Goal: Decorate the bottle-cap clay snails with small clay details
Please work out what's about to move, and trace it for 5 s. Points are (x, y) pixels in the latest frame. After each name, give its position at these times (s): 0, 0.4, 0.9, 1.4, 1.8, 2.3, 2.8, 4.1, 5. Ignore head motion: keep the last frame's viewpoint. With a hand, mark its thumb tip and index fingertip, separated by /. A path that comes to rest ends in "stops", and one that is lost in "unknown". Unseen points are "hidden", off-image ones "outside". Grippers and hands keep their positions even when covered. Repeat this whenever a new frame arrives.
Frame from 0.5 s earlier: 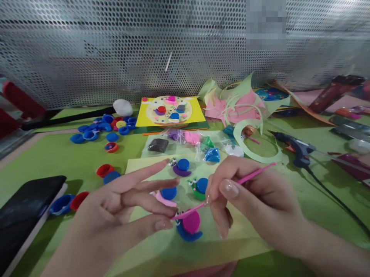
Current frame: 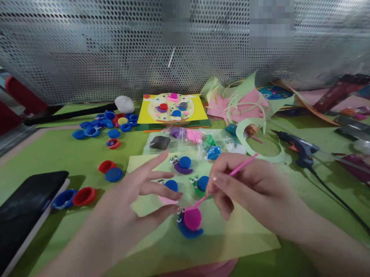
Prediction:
pink plastic sculpting tool: (220, 184) (219, 171) (219, 165) (219, 162) (229, 167) (216, 173) (217, 173) (215, 177) (211, 180)
left hand: (176, 201)/(176, 169) (175, 209)/(203, 182) (174, 212)/(217, 200) unknown
right hand: (206, 176)/(221, 208) (206, 166)/(219, 190) (208, 158)/(214, 175) (208, 158)/(216, 177) (218, 153)/(227, 178) (209, 156)/(219, 187) (210, 158)/(214, 187) (208, 160)/(212, 191) (209, 158)/(214, 186)

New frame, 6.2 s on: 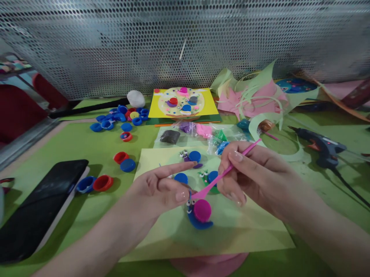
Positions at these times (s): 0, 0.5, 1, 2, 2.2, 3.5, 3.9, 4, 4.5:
pink plastic sculpting tool: (227, 171) (228, 172) (226, 172) (214, 169) (211, 175) (207, 181) (204, 180) (204, 181) (216, 176)
left hand: (193, 188)/(191, 161) (196, 194)/(194, 162) (197, 195)/(190, 160) (168, 149)/(171, 142) (169, 154)/(175, 145) (172, 166)/(176, 151) (173, 167)/(178, 153) (175, 167)/(181, 154) (178, 186)/(182, 147)
right hand: (223, 147)/(228, 174) (225, 149)/(231, 178) (223, 148)/(227, 176) (207, 156)/(214, 179) (199, 165)/(211, 195) (196, 182)/(198, 199) (191, 180)/(199, 201) (191, 180)/(200, 202) (205, 172)/(207, 195)

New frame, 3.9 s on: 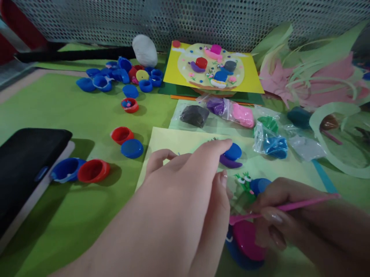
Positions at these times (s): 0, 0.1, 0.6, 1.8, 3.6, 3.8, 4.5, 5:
pink plastic sculpting tool: (284, 208) (286, 210) (317, 206) (347, 164) (313, 164) (322, 165) (325, 170) (320, 172)
left hand: (234, 177)/(237, 147) (235, 176)/(237, 149) (228, 205)/(242, 135) (208, 224)/(314, 174) (187, 165)/(205, 143) unknown
right hand: (260, 203)/(261, 235) (261, 205)/(264, 238) (286, 192)/(282, 232) (334, 152)/(329, 197) (316, 162)/(284, 153) (327, 163)/(291, 154) (322, 170)/(289, 163) (314, 173)/(286, 168)

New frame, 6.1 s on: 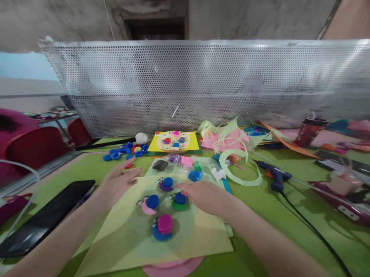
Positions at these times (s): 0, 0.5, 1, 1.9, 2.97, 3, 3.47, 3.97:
pink plastic sculpting tool: (190, 173) (194, 170) (182, 178) (186, 174) (184, 175) (184, 176) (186, 187) (186, 187)
left hand: (137, 163)/(139, 161) (163, 175)/(160, 163) (161, 182)/(154, 162) (161, 184)/(161, 165) (165, 186)/(163, 170) (165, 189)/(164, 171) (160, 212)/(178, 187) (162, 206)/(181, 192)
right hand: (183, 199)/(181, 192) (187, 167)/(175, 170) (185, 172)/(175, 181) (190, 169)/(179, 177) (183, 170)/(176, 183) (182, 170)/(176, 186) (180, 184)/(178, 202) (180, 182)/(179, 201)

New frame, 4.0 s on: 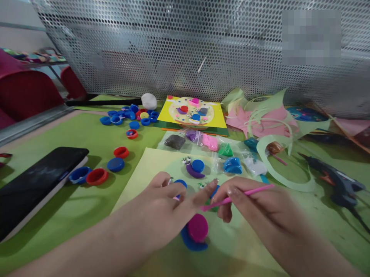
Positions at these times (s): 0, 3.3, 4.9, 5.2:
left hand: (182, 206)/(211, 190) (189, 173)/(218, 164) (180, 184)/(216, 167) (192, 179)/(212, 168)

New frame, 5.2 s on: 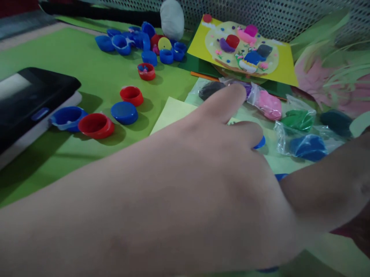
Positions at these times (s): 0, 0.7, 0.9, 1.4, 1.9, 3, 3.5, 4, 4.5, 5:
small plastic bag of blue clay: (306, 146) (306, 146) (306, 146) (308, 144) (293, 139) (296, 154) (303, 161) (329, 169) (337, 173) (325, 178)

